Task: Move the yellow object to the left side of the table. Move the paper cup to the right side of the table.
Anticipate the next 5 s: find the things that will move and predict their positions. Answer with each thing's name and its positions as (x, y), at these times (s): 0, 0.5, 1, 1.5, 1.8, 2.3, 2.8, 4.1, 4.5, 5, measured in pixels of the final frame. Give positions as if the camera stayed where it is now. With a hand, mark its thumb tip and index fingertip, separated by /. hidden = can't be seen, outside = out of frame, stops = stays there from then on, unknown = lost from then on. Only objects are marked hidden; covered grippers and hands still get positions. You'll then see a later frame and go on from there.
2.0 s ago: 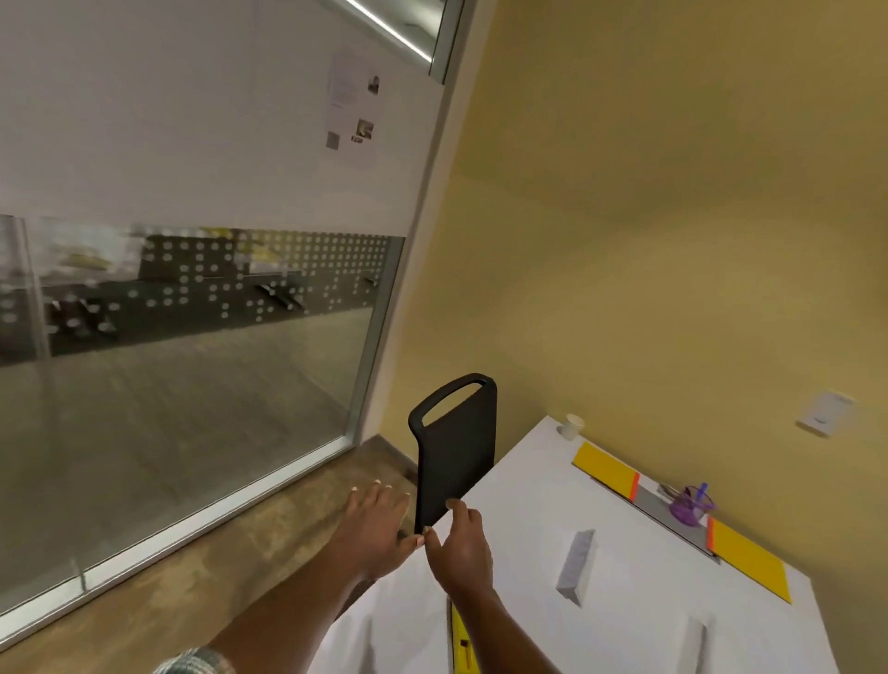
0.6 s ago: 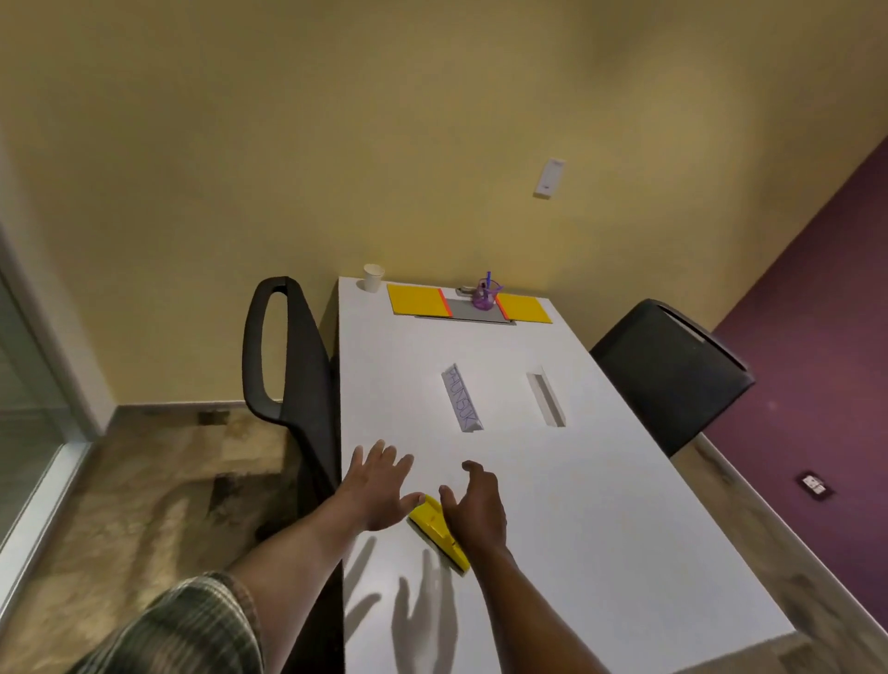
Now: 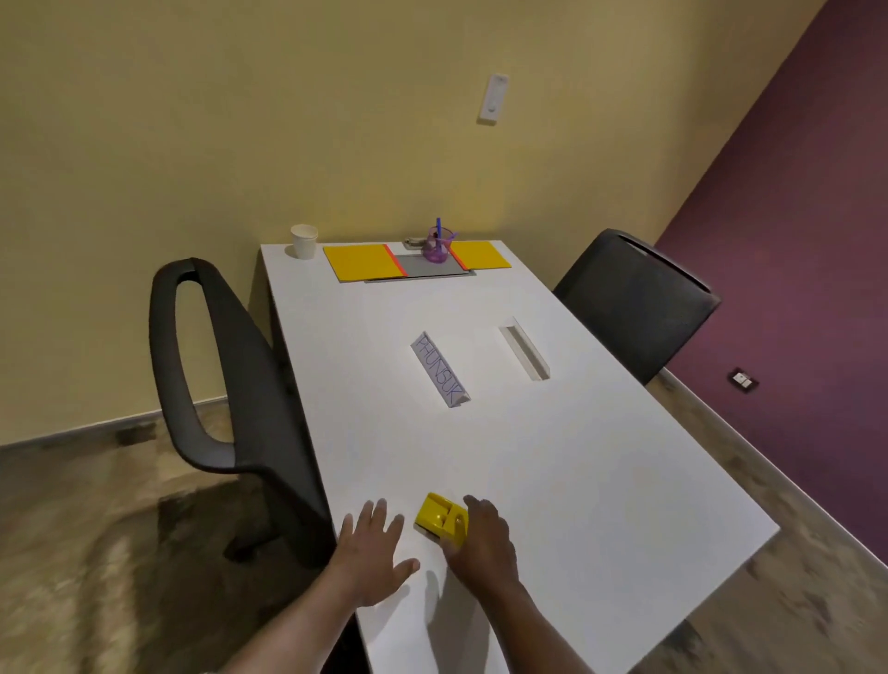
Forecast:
yellow whiteboard eraser: (444, 520) (441, 526) (431, 472) (384, 373) (385, 336) (378, 297) (386, 287) (421, 267) (419, 270) (410, 258)
left hand: (413, 556)/(396, 509) (404, 570)/(396, 519) (378, 483)/(373, 455) (307, 377)/(311, 356) (307, 331)/(311, 312) (313, 287)/(315, 277) (324, 278)/(330, 275) (316, 300)/(334, 303) (319, 280)/(334, 289) (312, 296)/(333, 293)
right hand: (448, 536)/(469, 496) (446, 548)/(465, 507) (402, 469)/(436, 466) (352, 365)/(386, 367) (354, 320)/(387, 325) (347, 276)/(377, 284) (361, 258)/(385, 267) (408, 260)/(423, 255) (407, 263)/(424, 258) (395, 244)/(413, 244)

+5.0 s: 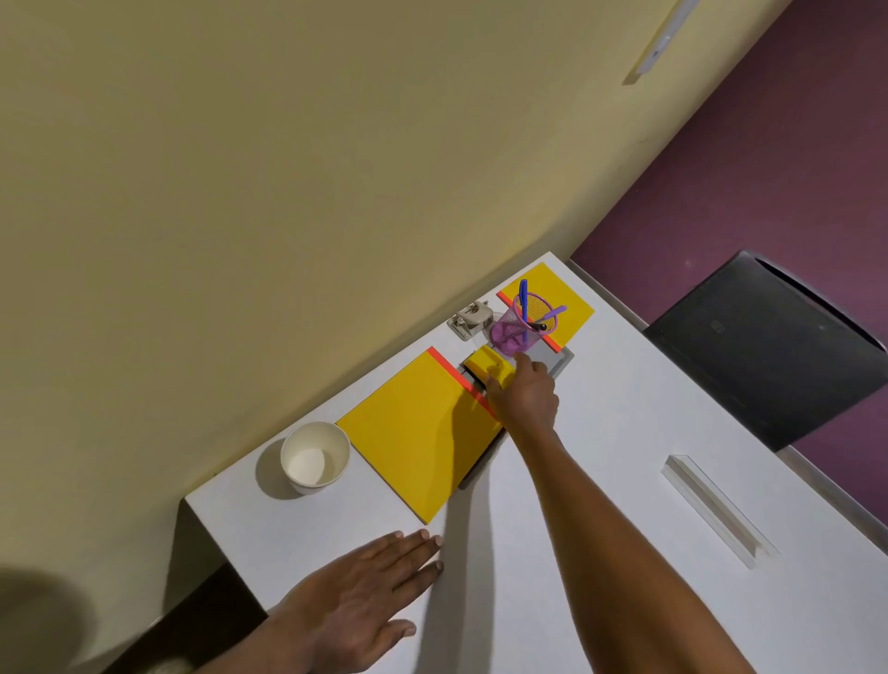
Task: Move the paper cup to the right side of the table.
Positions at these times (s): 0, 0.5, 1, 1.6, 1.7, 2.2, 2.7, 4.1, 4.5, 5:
white paper cup: (315, 456) (315, 456) (390, 490) outside outside hidden hidden outside outside outside
white paper cup: (314, 485) (314, 485) (372, 495) outside outside outside hidden hidden outside outside
left hand: (414, 642)/(434, 577) (411, 627)/(430, 570) (411, 635)/(433, 578) outside/(584, 638) outside unknown
right hand: (486, 374)/(511, 358) (329, 434)/(358, 404) (405, 485)/(415, 467) outside outside unknown

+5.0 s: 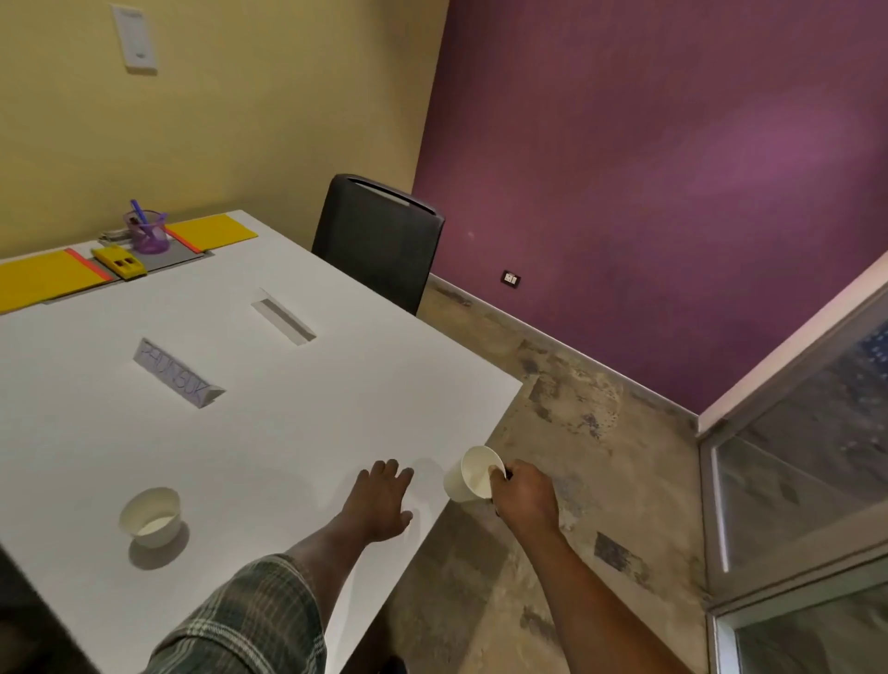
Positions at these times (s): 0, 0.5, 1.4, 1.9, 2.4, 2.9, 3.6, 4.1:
white paper cup: (475, 475) (515, 356) (529, 297) (475, 263) (420, 259) (367, 260) (317, 258) (313, 262)
left hand: (415, 502)/(411, 461) (472, 403)/(461, 377) (504, 348)/(483, 334) (468, 309)/(449, 307) (419, 310)/(397, 309) (395, 319)/(365, 312) stops
right hand: (500, 456)/(499, 462) (530, 346)/(530, 353) (537, 282)/(534, 287) (479, 249)/(475, 254) (417, 247)/(423, 253) (365, 249)/(370, 254) (318, 250)/(319, 254) (313, 254)/(319, 259)

